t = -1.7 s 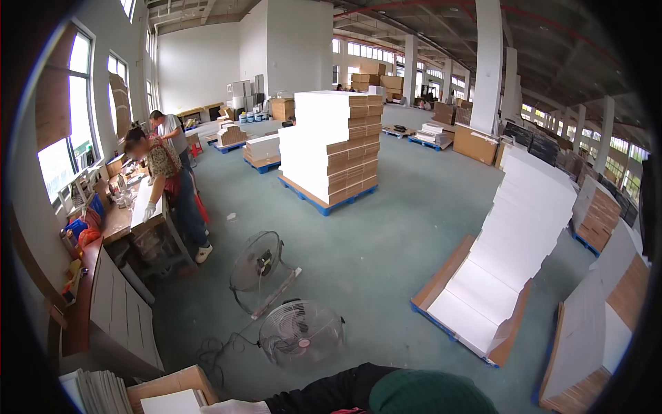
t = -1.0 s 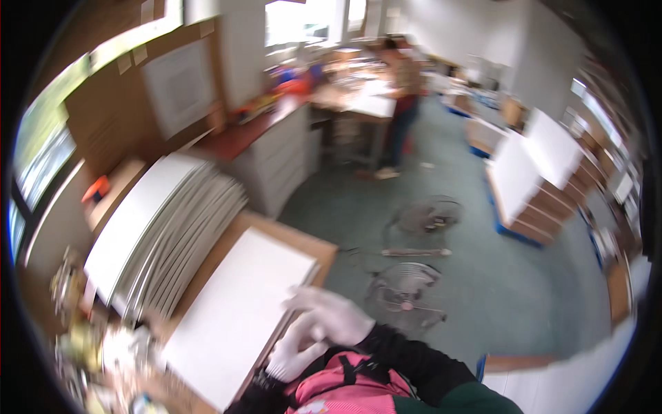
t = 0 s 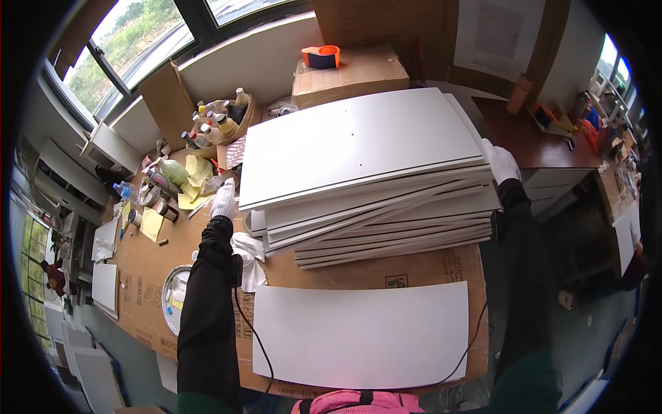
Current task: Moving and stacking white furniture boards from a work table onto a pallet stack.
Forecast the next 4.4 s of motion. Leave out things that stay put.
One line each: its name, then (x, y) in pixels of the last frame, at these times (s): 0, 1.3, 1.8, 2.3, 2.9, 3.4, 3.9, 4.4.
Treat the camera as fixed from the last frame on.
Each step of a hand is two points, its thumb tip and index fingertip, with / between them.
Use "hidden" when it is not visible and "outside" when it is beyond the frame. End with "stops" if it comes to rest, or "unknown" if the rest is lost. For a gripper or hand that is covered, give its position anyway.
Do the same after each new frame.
bunch of white grooved boards: (357, 145) (370, 214) (395, 371) outside hidden hidden outside outside
left hand: (229, 185)/(229, 186) (241, 227)/(256, 229) (245, 292)/(255, 282) (381, 391)/(391, 379) unknown
right hand: (485, 141)/(490, 153) (493, 202)/(488, 210) (500, 393)/(489, 386) outside outside outside outside outside

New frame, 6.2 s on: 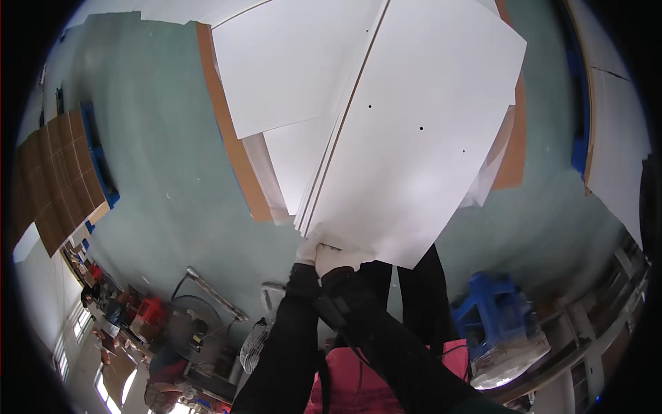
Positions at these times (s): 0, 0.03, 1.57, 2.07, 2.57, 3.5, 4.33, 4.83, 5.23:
bunch of white grooved boards: (409, 129) (410, 128) (369, 56) (373, 51) (362, 49) (358, 52) (365, 36) (348, 38) (348, 38)
left hand: (319, 227)/(331, 221) (316, 224)/(328, 219) (239, 136)/(262, 126) (279, 134)/(269, 121) (219, 105)/(232, 113) (206, 146)/(232, 148) (252, 116)/(282, 122) (313, 236)/(320, 248) (319, 321)/(313, 327)
right hand: (309, 232)/(314, 221) (306, 233)/(312, 222) (510, 101)/(475, 92) (523, 95)/(496, 89) (512, 60)/(508, 64) (540, 93)/(515, 97) (464, 102)/(443, 107) (529, 200)/(530, 207) (477, 322)/(474, 323)

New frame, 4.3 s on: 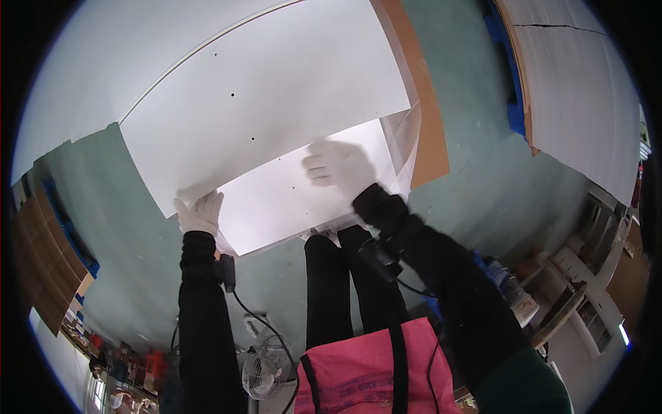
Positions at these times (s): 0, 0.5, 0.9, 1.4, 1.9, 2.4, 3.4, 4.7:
bunch of white grooved boards: (246, 95) (231, 103) stops
left hand: (176, 196)/(202, 189) (254, 276)/(266, 282) (274, 344)/(275, 349) (336, 387)/(341, 383) (395, 370)/(403, 365) (412, 388)/(410, 378) outside outside/(423, 411)
right hand: (324, 143)/(307, 154) (452, 187)/(458, 191) (429, 311)/(429, 311) (424, 245)/(422, 237) (362, 250)/(363, 221) (375, 407)/(369, 398) outside outside

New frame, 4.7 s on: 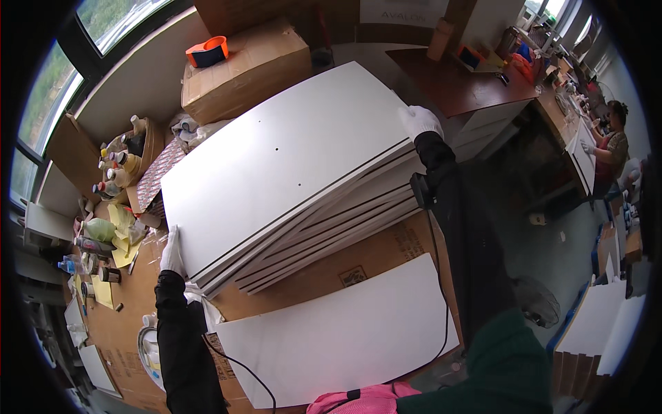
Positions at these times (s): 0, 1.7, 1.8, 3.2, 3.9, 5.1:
bunch of white grooved boards: (284, 160) (394, 409) outside hidden outside outside
left hand: (171, 227)/(184, 228) (261, 382)/(266, 354) (268, 387)/(272, 359) outside outside outside
right hand: (401, 108)/(409, 114) outside/(478, 405) outside unknown

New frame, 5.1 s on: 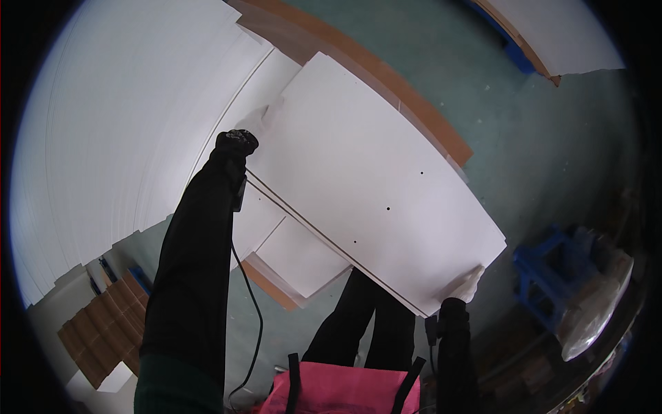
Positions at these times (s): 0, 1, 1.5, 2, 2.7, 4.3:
bunch of white grooved boards: (372, 191) (343, 189) (310, 185) (277, 202) (241, 185) (248, 176)
left hand: (283, 102)/(276, 110) (314, 309)/(322, 299) (250, 262)/(261, 258) (257, 283)/(266, 284) (221, 277)/(239, 261) (195, 247)/(212, 245)
right hand: (483, 266)/(473, 270) (351, 296)/(332, 286) (363, 243)/(372, 239) (315, 214)/(312, 216) (347, 129)/(337, 142) (328, 82)/(323, 72)

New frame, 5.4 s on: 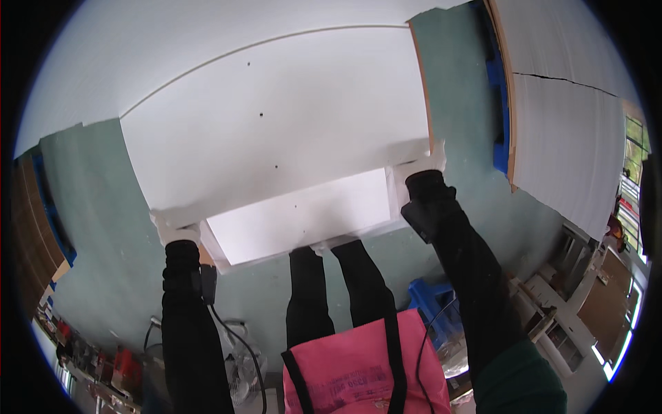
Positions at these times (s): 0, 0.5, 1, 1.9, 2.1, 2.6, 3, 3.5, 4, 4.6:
bunch of white grooved boards: (269, 119) (277, 118) (254, 111) (254, 111) (254, 111) (254, 111) (254, 111) (254, 111) (269, 120) (266, 121)
left hand: (153, 207)/(166, 198) (161, 206)/(175, 203) (199, 252)/(218, 232) (306, 314)/(320, 304) (298, 317)/(315, 306) (303, 311)/(315, 303) (301, 299)/(315, 296) (170, 245)/(164, 246) (143, 196)/(147, 194) (136, 184)/(144, 184)
right hand: (441, 137)/(418, 128) (447, 133)/(418, 131) (321, 216)/(337, 214) (236, 211)/(240, 203) (231, 217)/(232, 210) (273, 213)/(280, 206) (366, 233)/(378, 232) (431, 131)/(437, 127) (414, 130)/(419, 126) (425, 117)/(423, 118)

